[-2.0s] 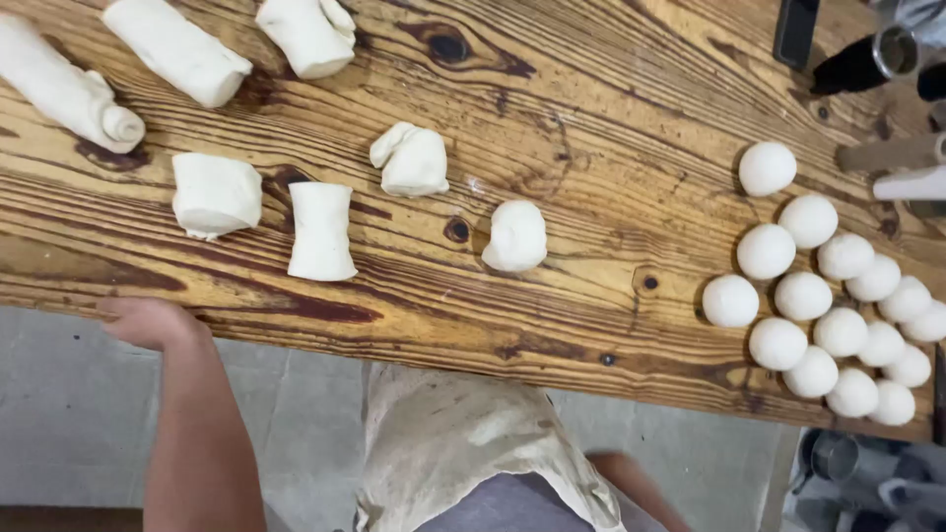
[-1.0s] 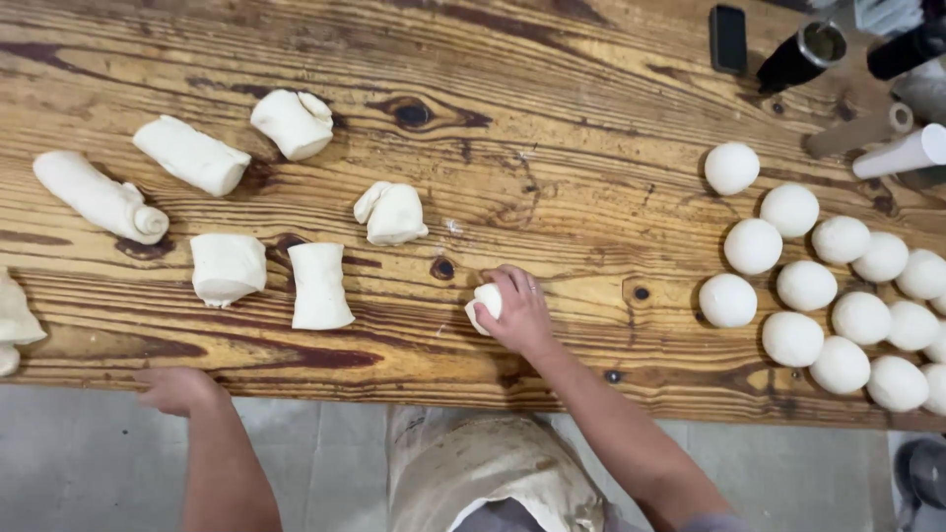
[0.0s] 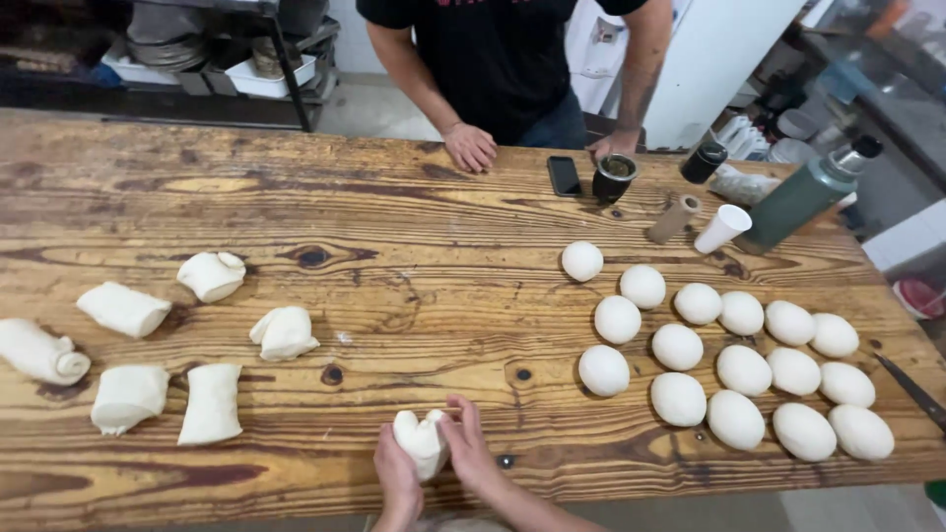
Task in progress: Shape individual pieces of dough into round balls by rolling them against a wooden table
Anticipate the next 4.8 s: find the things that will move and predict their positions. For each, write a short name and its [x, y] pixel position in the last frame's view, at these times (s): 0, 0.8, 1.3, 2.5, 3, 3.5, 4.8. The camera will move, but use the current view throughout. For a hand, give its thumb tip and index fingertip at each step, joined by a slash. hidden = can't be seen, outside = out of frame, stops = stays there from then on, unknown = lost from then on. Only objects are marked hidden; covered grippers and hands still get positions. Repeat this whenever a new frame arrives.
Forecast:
small rounded dough piece: [420, 442] [438, 431] [450, 410] [448, 430] [439, 431] [435, 435] [449, 432]
left hand: [387, 429]/[411, 429] [405, 438]/[415, 425] [428, 396]/[437, 396] [435, 407]/[438, 414] [432, 415]/[433, 411] [433, 419]/[431, 413] [450, 386]/[454, 409]
right hand: [444, 422]/[441, 407] [476, 410]/[462, 409] [471, 373]/[464, 383] [455, 395]/[454, 407] [453, 395]/[451, 404] [453, 400]/[451, 407] [468, 389]/[462, 399]

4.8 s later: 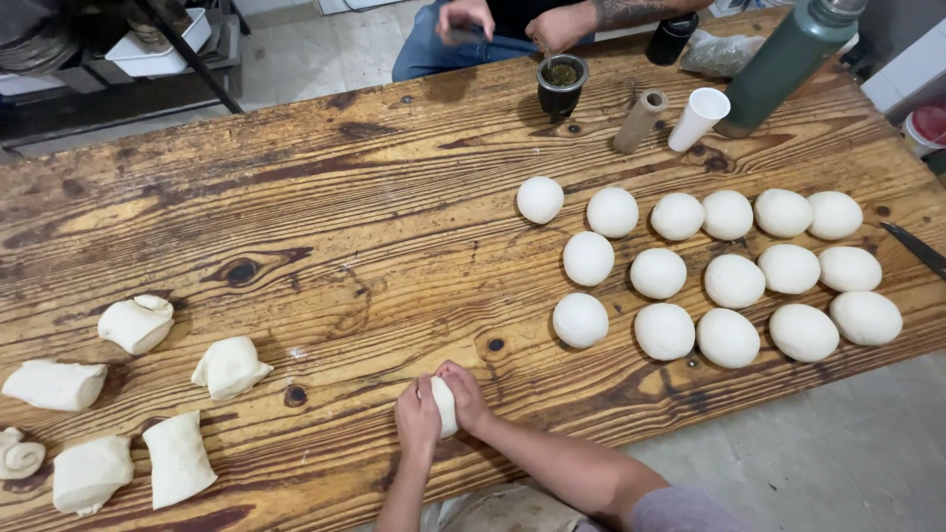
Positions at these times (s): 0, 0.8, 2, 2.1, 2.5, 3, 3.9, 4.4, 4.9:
small rounded dough piece: [442, 406] [427, 390] [412, 390] [402, 391] [422, 381] [419, 385] [422, 389] [426, 368] [415, 369]
left hand: [422, 376]/[434, 394] [407, 372]/[422, 385] [390, 377]/[403, 377] [381, 383]/[386, 370] [389, 382]/[400, 370] [399, 380]/[404, 382] [396, 378]/[409, 379] [389, 372]/[398, 364] [399, 365]/[406, 360]
right hand: [441, 374]/[438, 386] [440, 347]/[422, 352] [419, 365]/[415, 369] [408, 363]/[402, 354] [428, 352]/[421, 366] [425, 360]/[425, 363] [414, 359]/[412, 368] [432, 339]/[428, 342] [421, 351]/[413, 352]

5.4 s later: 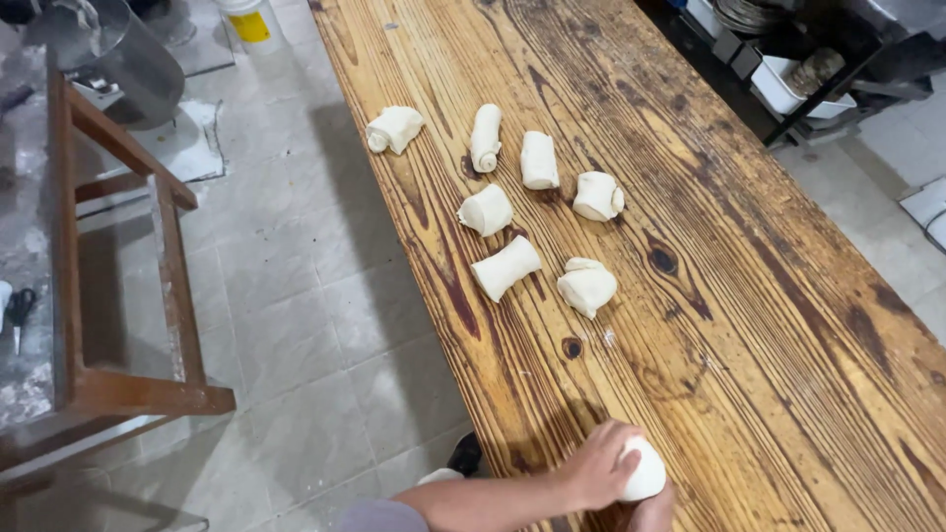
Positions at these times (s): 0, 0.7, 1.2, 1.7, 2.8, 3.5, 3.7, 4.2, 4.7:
small rounded dough piece: [640, 468] [621, 498] [615, 478] [616, 487] outside outside stops
lumpy folded dough piece: [587, 287] [587, 287] [587, 287] [587, 287] [587, 287] [587, 287] [587, 287] [575, 288] [559, 304]
left hand: [632, 447]/[636, 437] [625, 482]/[635, 470] [622, 468]/[632, 448] [621, 470]/[635, 455] [673, 460]/[697, 463] [451, 405]/[458, 409] [438, 398]/[448, 403] [361, 329]/[371, 336] [553, 295]/[561, 270]
right hand: [667, 477]/[649, 457] [635, 498]/[638, 479] [616, 485]/[624, 459] [612, 488]/[630, 468] outside [603, 521]/[631, 501] [570, 441]/[600, 421] [570, 257]/[576, 261] [590, 284]/[574, 301]

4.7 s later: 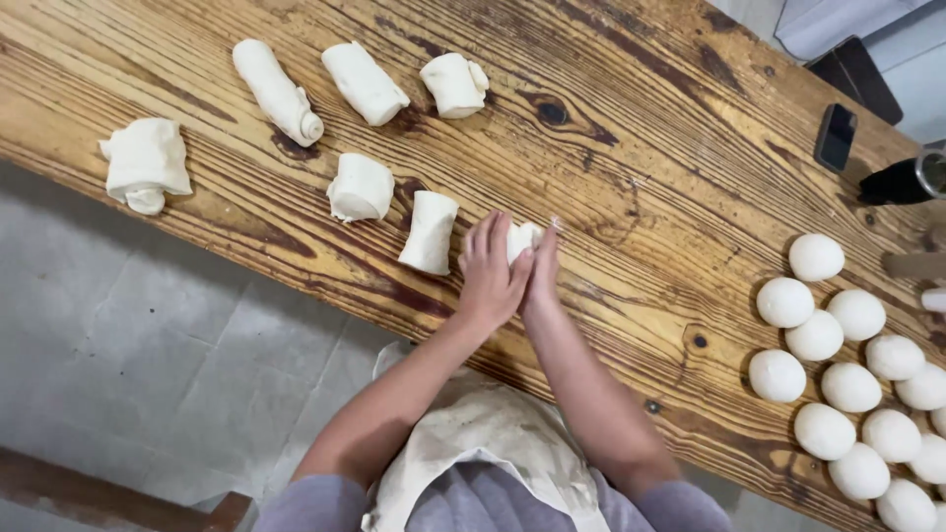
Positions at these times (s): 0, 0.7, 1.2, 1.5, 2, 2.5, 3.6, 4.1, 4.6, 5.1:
lumpy folded dough piece: [522, 242] [573, 276] [602, 282] [594, 295] [609, 306] [622, 305] [617, 318] [620, 313] [610, 311] [612, 323]
left hand: [523, 249]/[504, 213] [563, 260]/[572, 271] [575, 278]/[591, 290] [583, 292]/[586, 291] [612, 310]/[610, 311] [629, 318]/[613, 299] [616, 319]/[614, 317] [630, 320]/[617, 310] [614, 320]/[612, 317] [615, 323]/[607, 318]
right hand: [548, 214]/[526, 225] [585, 272]/[562, 261] [627, 277]/[598, 284] [624, 290]/[603, 280] [629, 296]/[611, 295] [637, 294]/[611, 296] [637, 305]/[620, 300] [640, 306]/[631, 298] [622, 300]/[610, 300] [617, 310]/[600, 311]

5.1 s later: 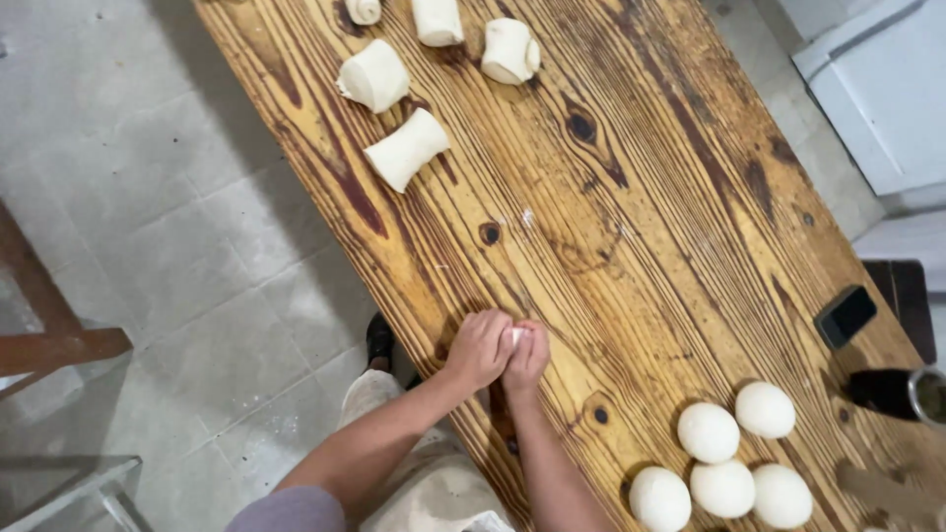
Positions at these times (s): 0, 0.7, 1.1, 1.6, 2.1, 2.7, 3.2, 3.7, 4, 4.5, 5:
lumpy folded dough piece: [517, 338] [506, 338] [508, 357] [549, 369] [559, 416] [564, 388] [565, 360] [563, 392] [570, 367] [549, 332] [557, 347]
left hand: [513, 327]/[513, 324] [505, 321]/[510, 324] [515, 339]/[505, 341] [547, 346]/[552, 341] [562, 405]/[550, 405] [573, 358]/[576, 350] [568, 350]/[573, 337] [567, 362]/[576, 354] [574, 348]/[591, 330] [542, 334]/[556, 314] [547, 333]/[561, 318]
right hand: [529, 327]/[514, 321] [526, 333]/[527, 325] [526, 349]/[527, 341] [558, 370]/[566, 355] [573, 421]/[563, 410] [590, 389]/[578, 384] [587, 367]/[582, 352] [591, 388]/[583, 376] [578, 361]/[587, 339] [542, 335]/[561, 313] [551, 353]/[569, 335]

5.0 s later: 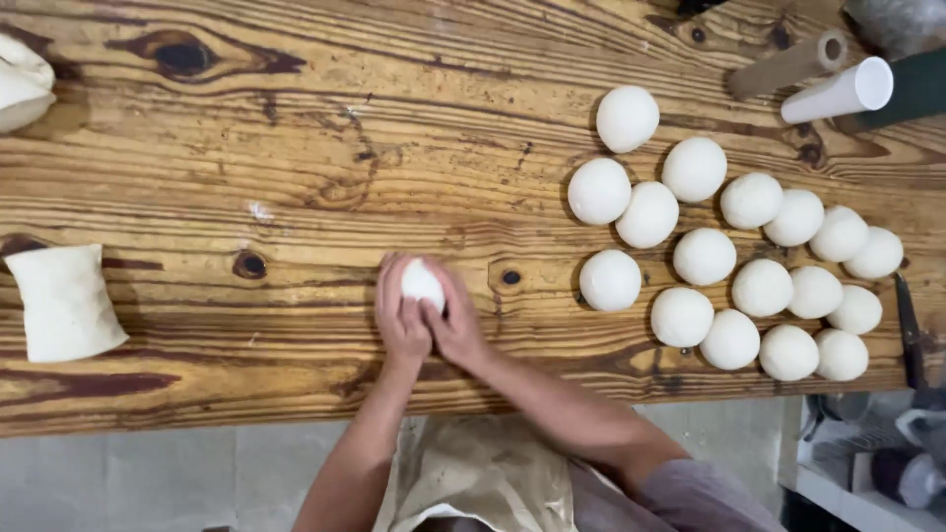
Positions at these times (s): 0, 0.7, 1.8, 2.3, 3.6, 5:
lumpy folded dough piece: [421, 287] [558, 266] stops
rectangular dough piece: [67, 303] [67, 303] [59, 312] [129, 337] [421, 305] [452, 299]
left hand: [397, 294]/[400, 258] [509, 231]/[521, 191] [42, 455]/[60, 433] [72, 324]/[108, 311] [379, 278]/[405, 275] [443, 293]/[441, 297]
right hand: [420, 299]/[420, 265] [568, 262]/[583, 234] [31, 280]/[48, 236] [168, 287]/[162, 302] [457, 300]/[449, 276] [467, 286]/[460, 285]

